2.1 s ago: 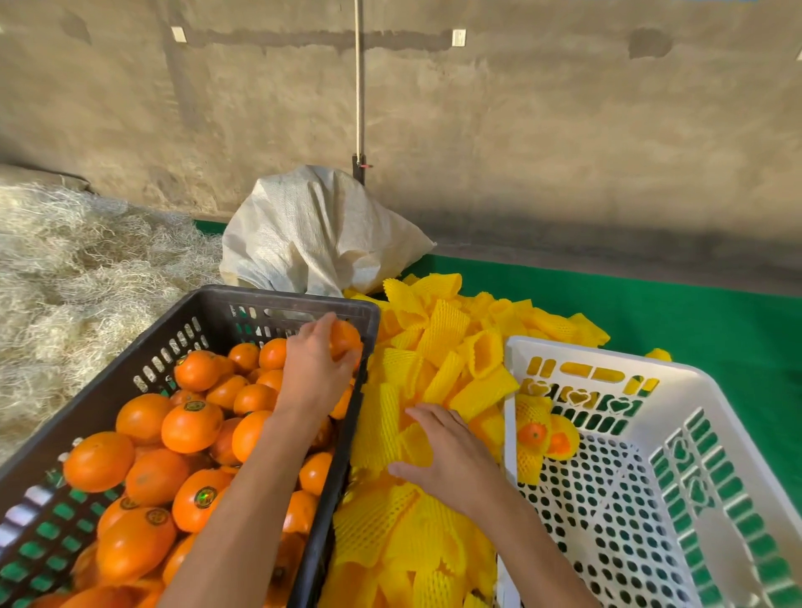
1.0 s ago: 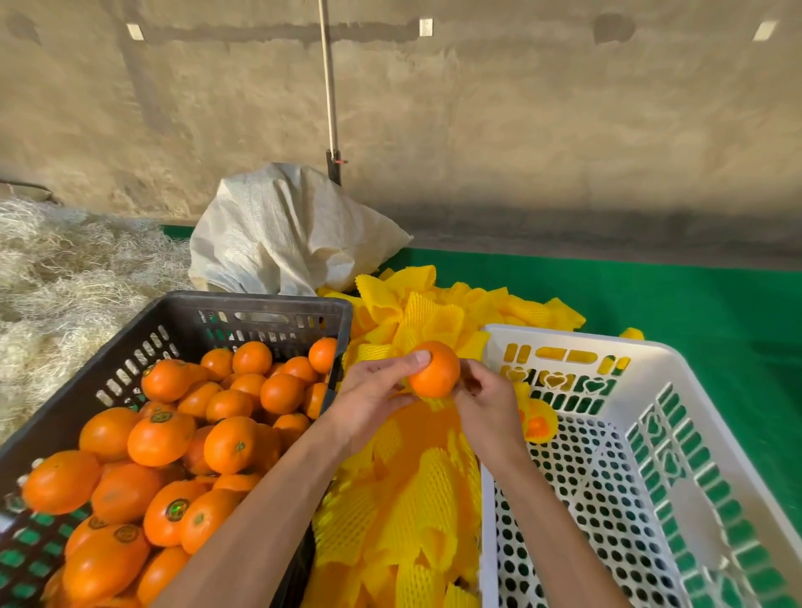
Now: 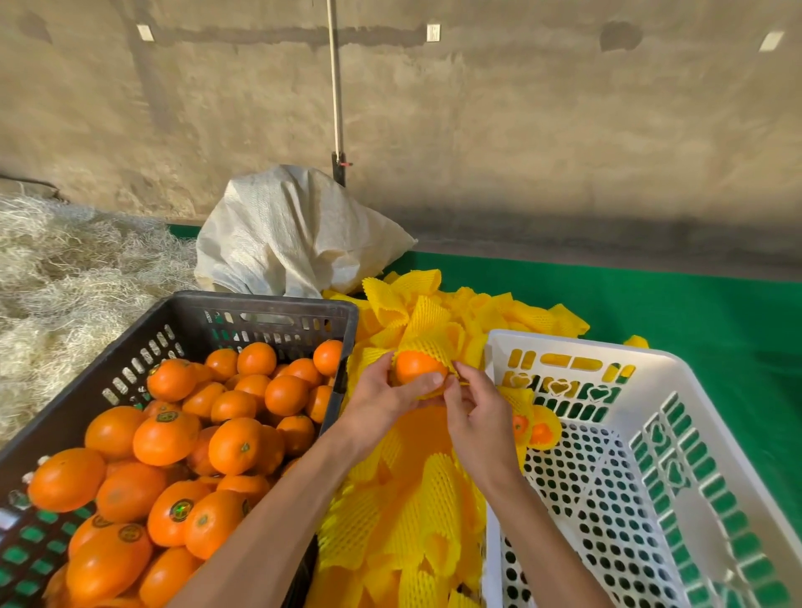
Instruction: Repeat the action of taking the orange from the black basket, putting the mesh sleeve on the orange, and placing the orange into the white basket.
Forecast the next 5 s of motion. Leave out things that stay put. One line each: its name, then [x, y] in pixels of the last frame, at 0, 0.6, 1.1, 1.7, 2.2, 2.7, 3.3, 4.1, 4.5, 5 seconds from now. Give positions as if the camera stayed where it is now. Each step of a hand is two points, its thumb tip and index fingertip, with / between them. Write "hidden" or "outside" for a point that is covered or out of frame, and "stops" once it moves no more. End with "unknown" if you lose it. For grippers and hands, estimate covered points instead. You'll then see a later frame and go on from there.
orange: [420, 370] [408, 358] [417, 355] [505, 356] [510, 361] [515, 366] stops
yellow mesh sleeve: [424, 352] [406, 355] [422, 348] [504, 349] [510, 358] [516, 367] stops
orange: hidden hidden hidden hidden hidden hidden [288, 443] [456, 411] [434, 381] [430, 395]
yellow mesh sleeve: hidden hidden hidden [355, 437] [355, 437] [355, 432] [373, 392] [417, 395] [439, 397] [432, 374]
left hand: [440, 372]/[430, 358] [400, 388]/[407, 376] [425, 351]/[405, 370] [391, 353]/[387, 333] [322, 409]/[324, 397] [334, 421]/[318, 420] [305, 419]/[310, 418] [456, 379]/[466, 379] [428, 345]/[423, 357] [440, 369]/[430, 394]
right hand: [449, 377]/[448, 357] [412, 393]/[442, 348] [433, 383]/[454, 339] [485, 376]/[526, 338] [493, 381]/[488, 366] [356, 459]/[358, 409] [350, 437]/[389, 366] [470, 408]/[475, 416] [440, 387]/[444, 357] [451, 363]/[458, 386]

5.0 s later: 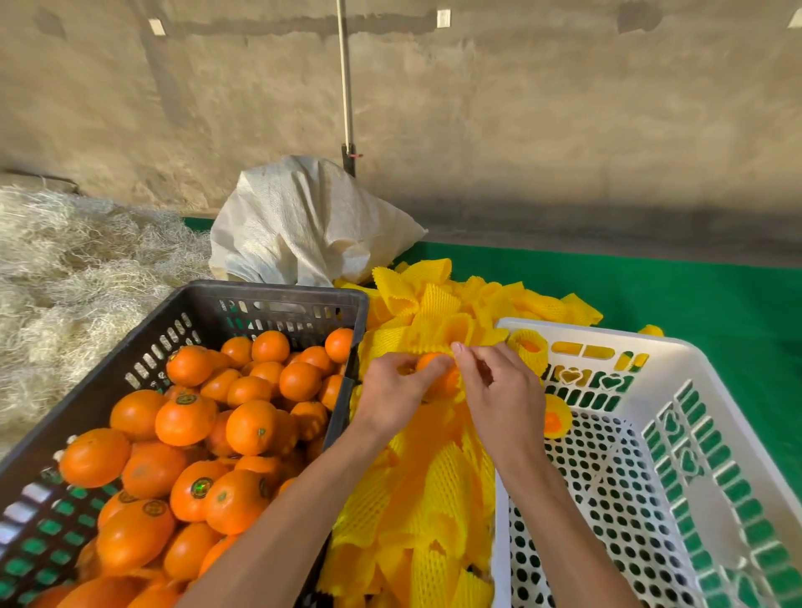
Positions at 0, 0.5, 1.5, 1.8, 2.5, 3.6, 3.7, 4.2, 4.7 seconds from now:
orange: [437, 375] [439, 364] [458, 350] [529, 355] [538, 372] [689, 584] stops
yellow mesh sleeve: [440, 357] [443, 350] [461, 344] [527, 352] [538, 370] [689, 584] stops
yellow mesh sleeve: hidden hidden hidden hidden hidden [507, 356] [470, 363] [412, 404] [443, 377]
left hand: [448, 355]/[438, 379] [445, 363]/[436, 363] [443, 373]/[433, 364] [427, 371]/[420, 366] [417, 427]/[417, 403] [324, 347]/[323, 338] [316, 372]/[317, 345] [314, 377]/[314, 353] [394, 303]/[371, 280]
right hand: [459, 348]/[466, 371] [461, 370]/[467, 355] [456, 349]/[468, 339] [510, 367]/[551, 329] [523, 367]/[531, 367] [504, 360]/[518, 356] [475, 356]/[490, 349] [410, 394]/[424, 381] [441, 374]/[437, 364]

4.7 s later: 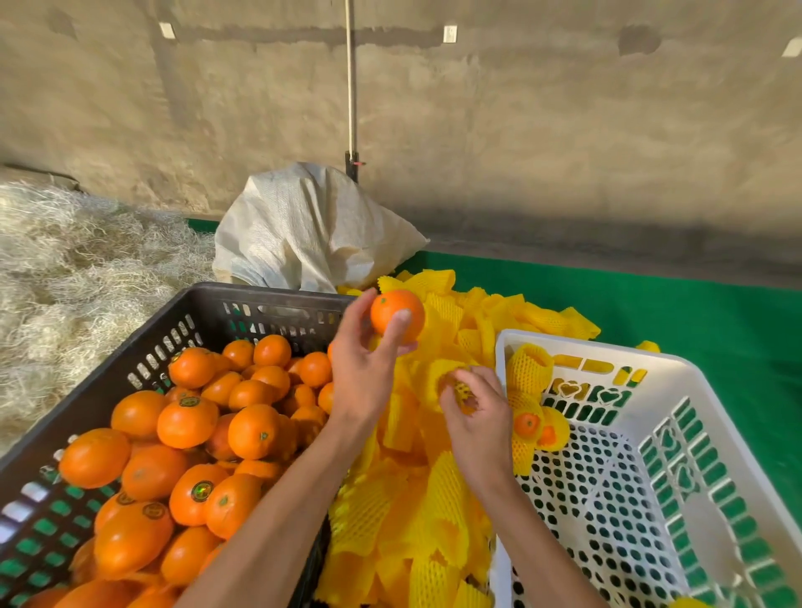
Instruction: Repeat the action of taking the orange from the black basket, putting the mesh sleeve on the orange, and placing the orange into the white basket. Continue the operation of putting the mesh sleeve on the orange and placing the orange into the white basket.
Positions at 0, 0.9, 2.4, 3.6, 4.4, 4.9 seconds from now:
orange: [397, 313] [468, 373] [425, 360] [420, 364] [425, 343] [501, 357]
yellow mesh sleeve: [449, 386] hidden [436, 370] [424, 353] [426, 334] [503, 351]
left hand: [404, 311]/[381, 288] [460, 359]/[462, 345] [448, 364]/[420, 337] [448, 370]/[420, 338] [445, 348]/[409, 322] [483, 391]/[454, 329]
right hand: [446, 383]/[443, 373] [455, 389]/[458, 377] [452, 378]/[455, 346] [461, 373]/[474, 362] [443, 381]/[467, 380] [498, 350]/[491, 355]

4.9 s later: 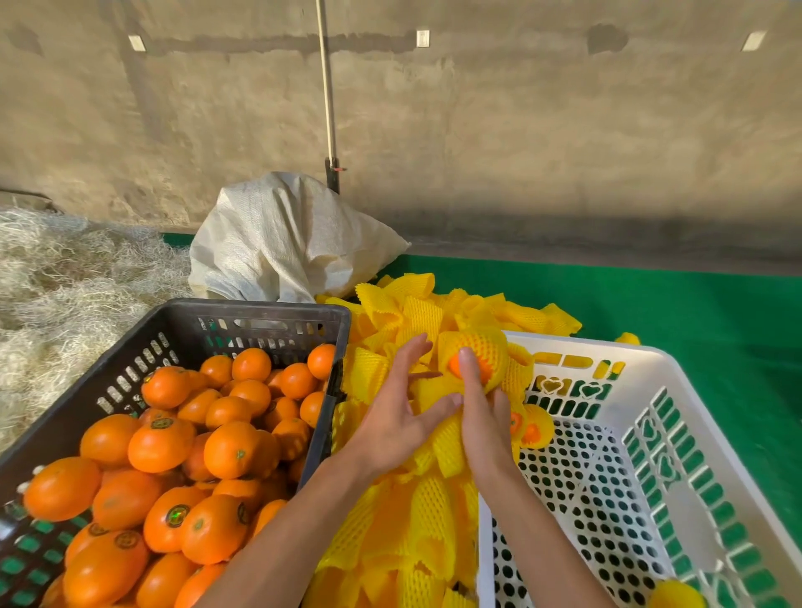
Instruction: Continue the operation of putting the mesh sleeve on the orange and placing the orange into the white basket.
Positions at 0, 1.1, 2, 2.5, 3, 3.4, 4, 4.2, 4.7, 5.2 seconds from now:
orange: [472, 361] [539, 489] stops
yellow mesh sleeve: [475, 355] [540, 489] stops
orange: hidden hidden hidden hidden [320, 320] [382, 339] [412, 369] [425, 393] [442, 385] [419, 387]
yellow mesh sleeve: hidden [442, 383] [409, 383] [417, 377] [418, 363] [438, 379] [438, 388] [430, 394] [441, 384] [421, 384]
left hand: [459, 395]/[428, 334] [315, 359]/[311, 351] [317, 435]/[319, 384] [330, 416]/[330, 378] [341, 323]/[315, 294] [383, 334]/[375, 321] [412, 370]/[414, 350] [409, 363]/[431, 361] [433, 395]/[431, 367] [407, 342]/[427, 367]
right hand: [471, 353]/[466, 358] [429, 387]/[439, 390] [430, 385]/[440, 397] [438, 384]/[441, 378] [455, 372]/[448, 361] [446, 403]/[431, 387] [432, 388]/[431, 376] [418, 391]/[420, 374] [445, 384]/[434, 372] [432, 386]/[411, 382]

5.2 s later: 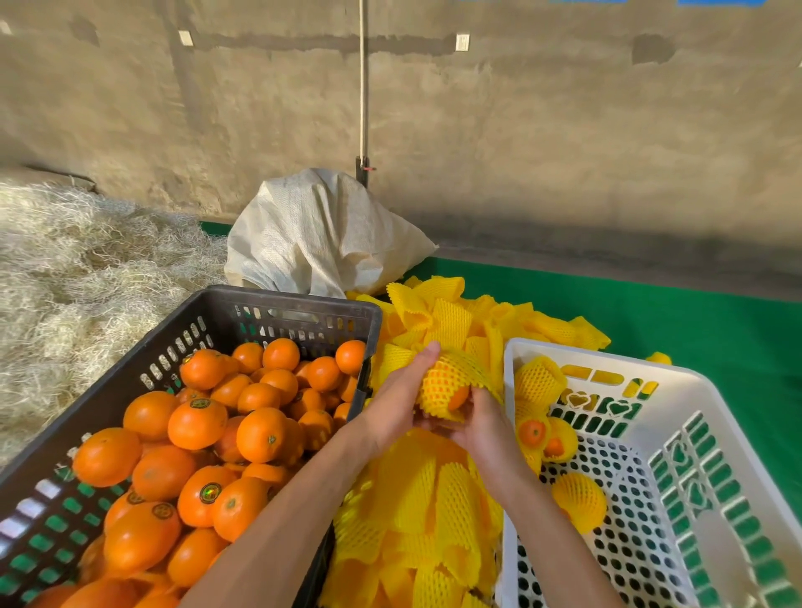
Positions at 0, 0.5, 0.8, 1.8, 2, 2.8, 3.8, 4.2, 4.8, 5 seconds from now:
orange: [450, 389] [449, 374] [495, 375] [605, 483] stops
yellow mesh sleeve: [452, 386] [450, 374] [495, 375] [608, 485] stops
orange: [261, 434] [261, 434] [261, 434] [261, 434] [261, 434] [261, 434] [252, 423] [402, 349] [436, 398] [464, 403]
yellow mesh sleeve: [409, 485] [409, 485] [409, 485] [439, 374] [435, 373] [458, 397] [439, 399] [454, 396] [450, 402] [468, 399]
left hand: [443, 344]/[458, 370] [427, 347]/[443, 365] [452, 362]/[447, 351] [413, 342]/[411, 359] [409, 341]/[409, 353] [439, 360]/[446, 377] [296, 434]/[292, 400] [427, 341]/[395, 318] [429, 355]/[439, 373] [478, 380]/[466, 366]
right hand: [461, 389]/[440, 384] [441, 390]/[479, 344] [465, 380]/[513, 350] [503, 376]/[495, 384] [458, 390]/[444, 387] [453, 416]/[440, 398] [432, 400]/[434, 385] [434, 402]/[440, 388] [439, 400]/[436, 380] [465, 392]/[460, 374]

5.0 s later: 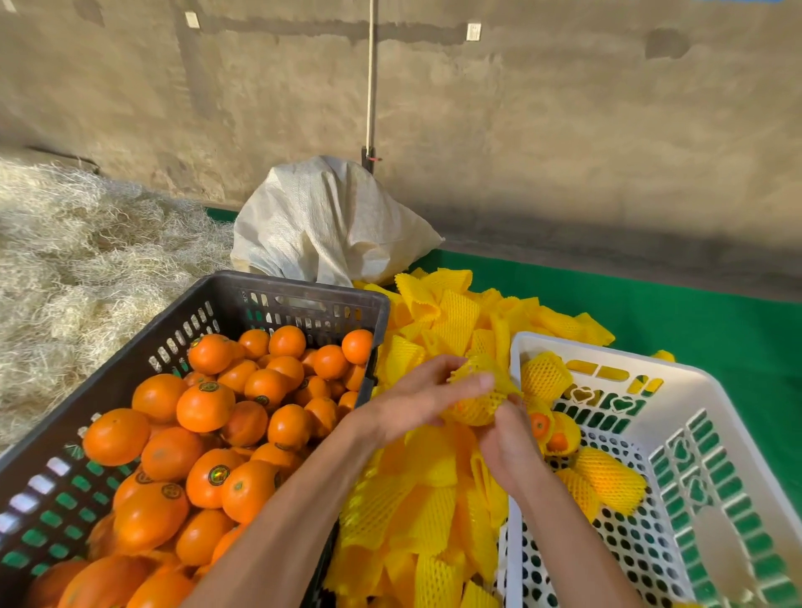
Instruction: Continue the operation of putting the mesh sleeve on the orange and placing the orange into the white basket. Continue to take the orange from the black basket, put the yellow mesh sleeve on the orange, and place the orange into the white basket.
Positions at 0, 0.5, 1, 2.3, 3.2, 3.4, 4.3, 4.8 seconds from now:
orange: [474, 394] [453, 374] [446, 377] [578, 535] stops
yellow mesh sleeve: [479, 390] [449, 373] [444, 377] [579, 538] stops
yellow mesh sleeve: [432, 456] [432, 456] [432, 456] [444, 410] [465, 371] [472, 371] [469, 359] [474, 365]
left hand: [489, 371]/[475, 357] [442, 330]/[453, 352] [435, 329]/[438, 344] [438, 388]/[441, 367] [451, 356]/[455, 382] [455, 349]/[450, 368] [463, 390]/[462, 381] [462, 398]/[462, 392]
right hand: [474, 383]/[469, 366] [483, 363]/[462, 372] [484, 375]/[471, 362] [473, 386]/[469, 371] [481, 375]/[488, 368] [478, 380]/[467, 367] [477, 378]/[455, 371] [469, 389]/[458, 385]

